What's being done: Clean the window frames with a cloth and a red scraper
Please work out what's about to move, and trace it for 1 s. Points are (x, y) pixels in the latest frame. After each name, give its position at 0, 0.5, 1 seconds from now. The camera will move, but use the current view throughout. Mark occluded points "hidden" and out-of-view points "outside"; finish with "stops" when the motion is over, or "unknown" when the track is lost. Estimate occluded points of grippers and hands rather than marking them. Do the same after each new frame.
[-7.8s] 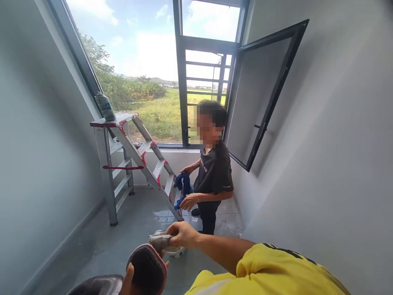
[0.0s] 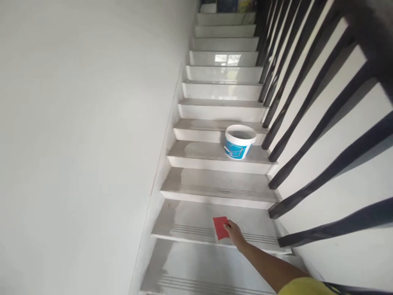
red scraper: (220, 228) (208, 161) (200, 118)

